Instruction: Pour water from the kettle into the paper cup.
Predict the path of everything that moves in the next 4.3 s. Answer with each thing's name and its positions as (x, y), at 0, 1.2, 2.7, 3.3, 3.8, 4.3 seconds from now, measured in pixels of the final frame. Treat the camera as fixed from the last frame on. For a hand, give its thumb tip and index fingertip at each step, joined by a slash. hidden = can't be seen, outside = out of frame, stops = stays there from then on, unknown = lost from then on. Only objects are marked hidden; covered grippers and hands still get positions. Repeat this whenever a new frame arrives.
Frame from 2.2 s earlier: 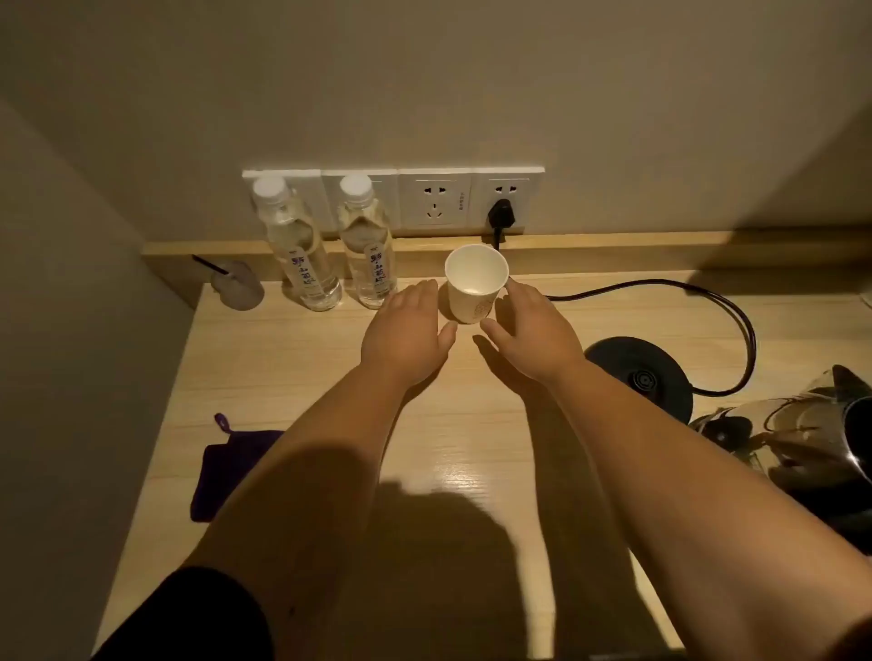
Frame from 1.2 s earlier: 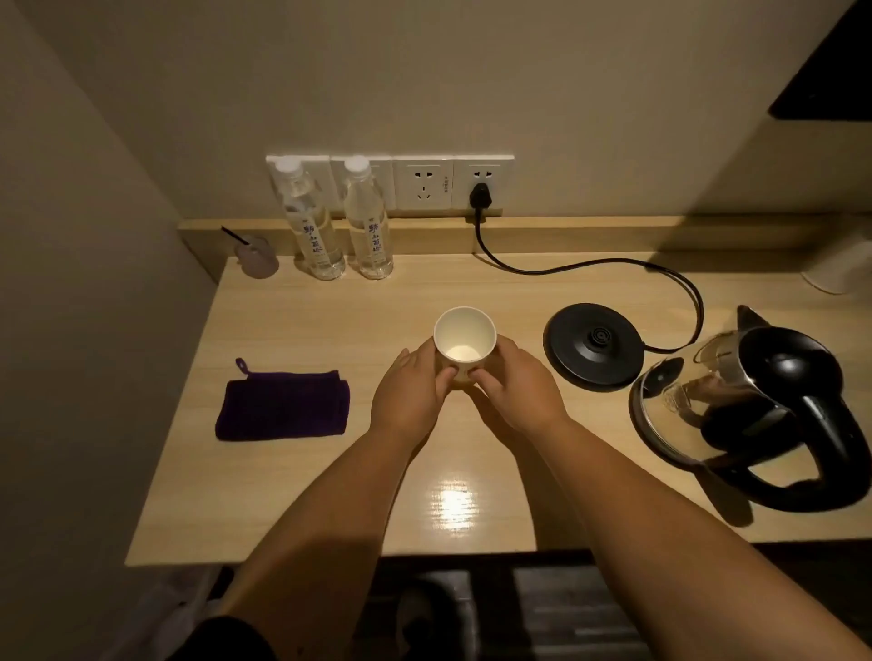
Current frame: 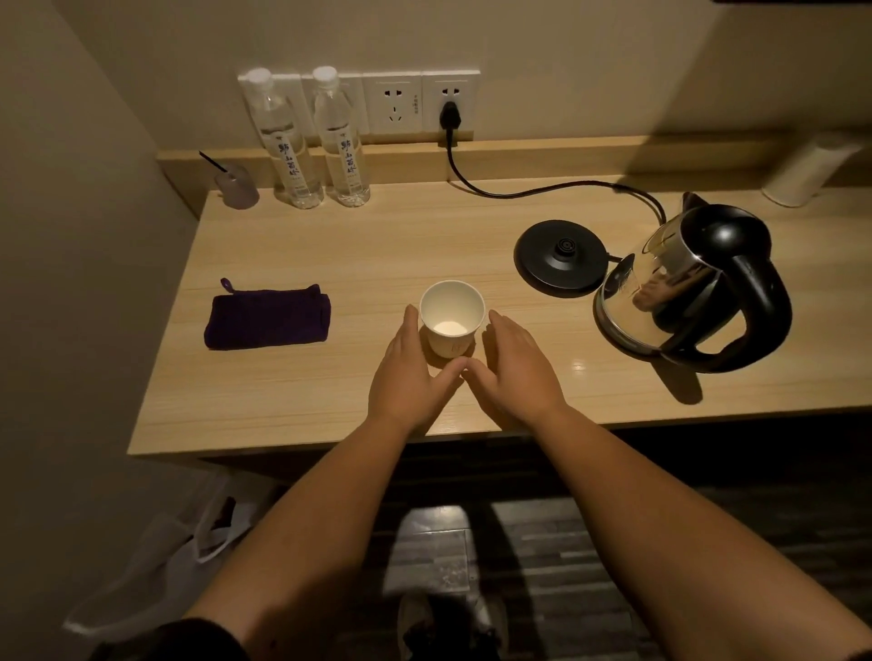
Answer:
white paper cup: (451, 316) (518, 304) stops
steel electric kettle with black handle: (689, 286) (689, 286) (655, 314) (666, 297) (677, 291) (679, 287)
left hand: (469, 355)/(412, 300) (537, 333)/(499, 285) stops
right hand: (462, 355)/(490, 308) (721, 304)/(796, 268) (676, 274)/(679, 247) (648, 245)/(653, 220) (643, 238)/(648, 217) (638, 237)/(646, 212)

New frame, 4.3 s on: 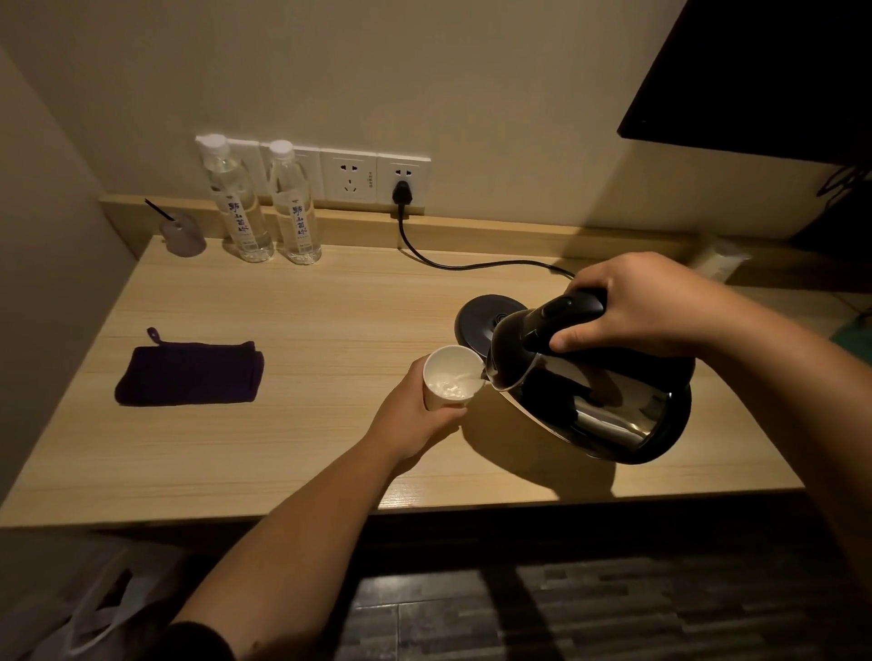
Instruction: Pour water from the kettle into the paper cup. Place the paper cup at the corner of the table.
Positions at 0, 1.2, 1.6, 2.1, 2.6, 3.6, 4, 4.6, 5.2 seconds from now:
white paper cup: (454, 375) (454, 375) (453, 375) (452, 376) (451, 376) (441, 364) (380, 274) (368, 237) (368, 242)
steel electric kettle with black handle: (587, 380) (587, 375) (570, 389) (617, 378) (621, 382) (620, 400) stops
left hand: (466, 408)/(439, 355) (467, 407)/(441, 355) (466, 409)/(440, 354) (465, 409)/(440, 354) (465, 409)/(439, 354) (445, 393)/(433, 350) (373, 295)/(367, 257) (365, 255)/(358, 225) (352, 278)/(339, 253)
right hand: (545, 337)/(555, 313) (550, 332)/(561, 308) (611, 369)/(620, 342) (683, 392)/(697, 377) (674, 405)/(695, 392) (433, 399)/(447, 351) (371, 298)/(387, 260) (356, 253)/(375, 219) (381, 279)/(403, 240)

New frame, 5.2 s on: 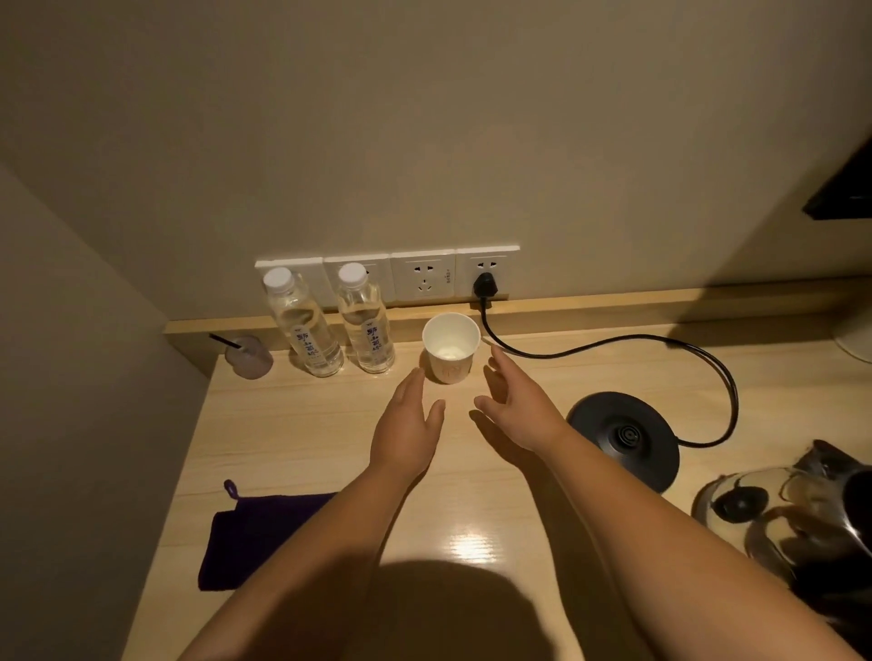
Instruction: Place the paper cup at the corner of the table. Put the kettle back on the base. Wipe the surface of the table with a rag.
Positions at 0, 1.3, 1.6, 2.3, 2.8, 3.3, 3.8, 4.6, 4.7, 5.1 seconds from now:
steel electric kettle with black handle: (798, 538) (758, 493) (754, 484) (644, 381) (629, 382) (625, 390) (625, 398) stops
left hand: (439, 398)/(419, 365) (562, 552)/(521, 494) (560, 552)/(521, 494) (561, 552)/(521, 492) (560, 554)/(520, 492) (560, 553)/(520, 491) (558, 545)/(516, 487) outside/(366, 586) outside/(328, 601) outside
right hand: (473, 397)/(492, 343) outside outside (768, 447)/(804, 433) (743, 446)/(781, 428) (736, 456)/(772, 441) (741, 464)/(792, 405) (503, 660)/(505, 557) outside/(472, 571) outside/(295, 627)

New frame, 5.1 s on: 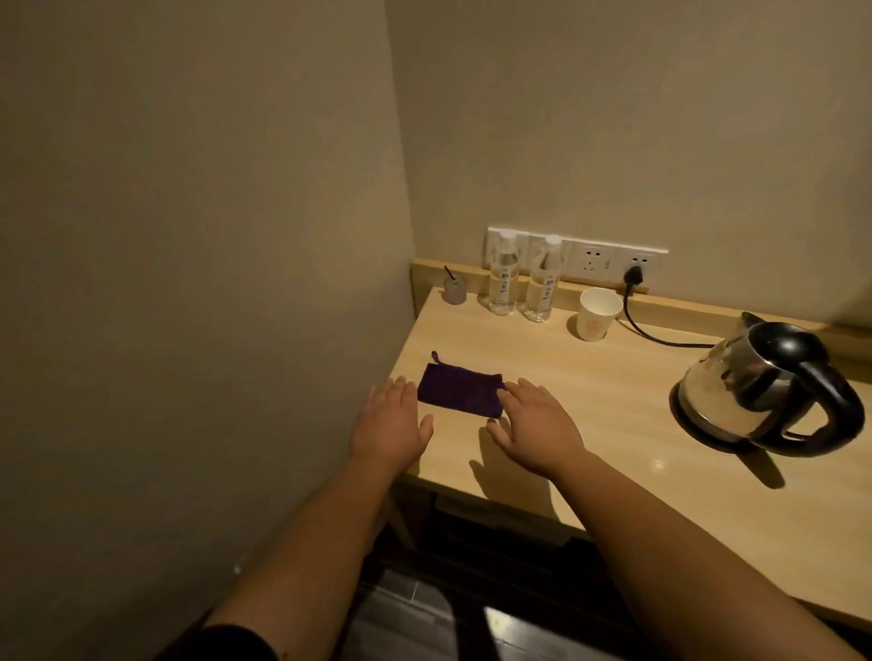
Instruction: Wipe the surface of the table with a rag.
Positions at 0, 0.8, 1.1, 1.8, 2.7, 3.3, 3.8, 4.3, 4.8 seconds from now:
purple rag: (461, 390) (460, 385) (462, 411) (479, 347) (464, 463) (508, 345) (508, 349) (512, 487) (533, 417)
left hand: (430, 409)/(413, 374) (385, 401)/(372, 410) (381, 399)/(373, 415) (382, 398)/(372, 413) (382, 398)/(374, 413) (382, 400)/(370, 410) stops
right hand: (487, 421)/(495, 396) (436, 409)/(443, 375) (434, 448)/(446, 404) (471, 337)/(464, 326) (451, 481)/(440, 452) (510, 331)/(501, 327) (501, 363)/(493, 341) (501, 511)/(489, 485) (534, 397)/(521, 391)

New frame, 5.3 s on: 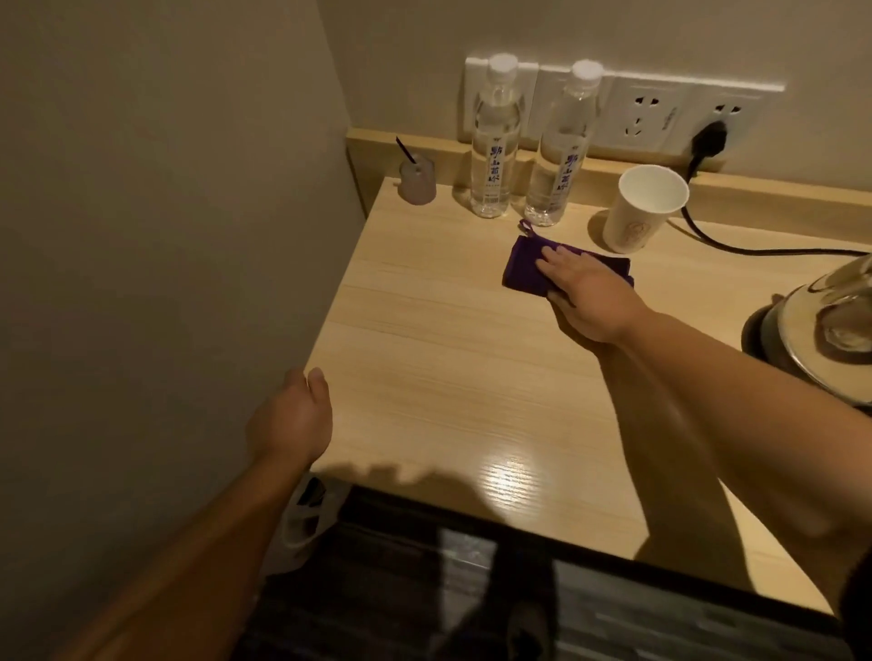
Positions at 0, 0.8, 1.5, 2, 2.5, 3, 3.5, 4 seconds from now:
purple rag: (565, 270) (525, 536) (644, 287) (663, 493) (640, 646) outside (493, 602) (453, 300)
left hand: (311, 369)/(297, 381) (311, 366)/(297, 378) (310, 367)/(295, 382) (311, 364)/(296, 381) (335, 431)/(305, 393) outside (417, 580)/(428, 545) (396, 306)/(407, 295)
right hand: (552, 294)/(538, 259) (550, 567)/(524, 525) (633, 313)/(619, 275) (651, 529)/(625, 476) outside/(619, 627) outside (573, 619)/(545, 572) (503, 316)/(501, 301)

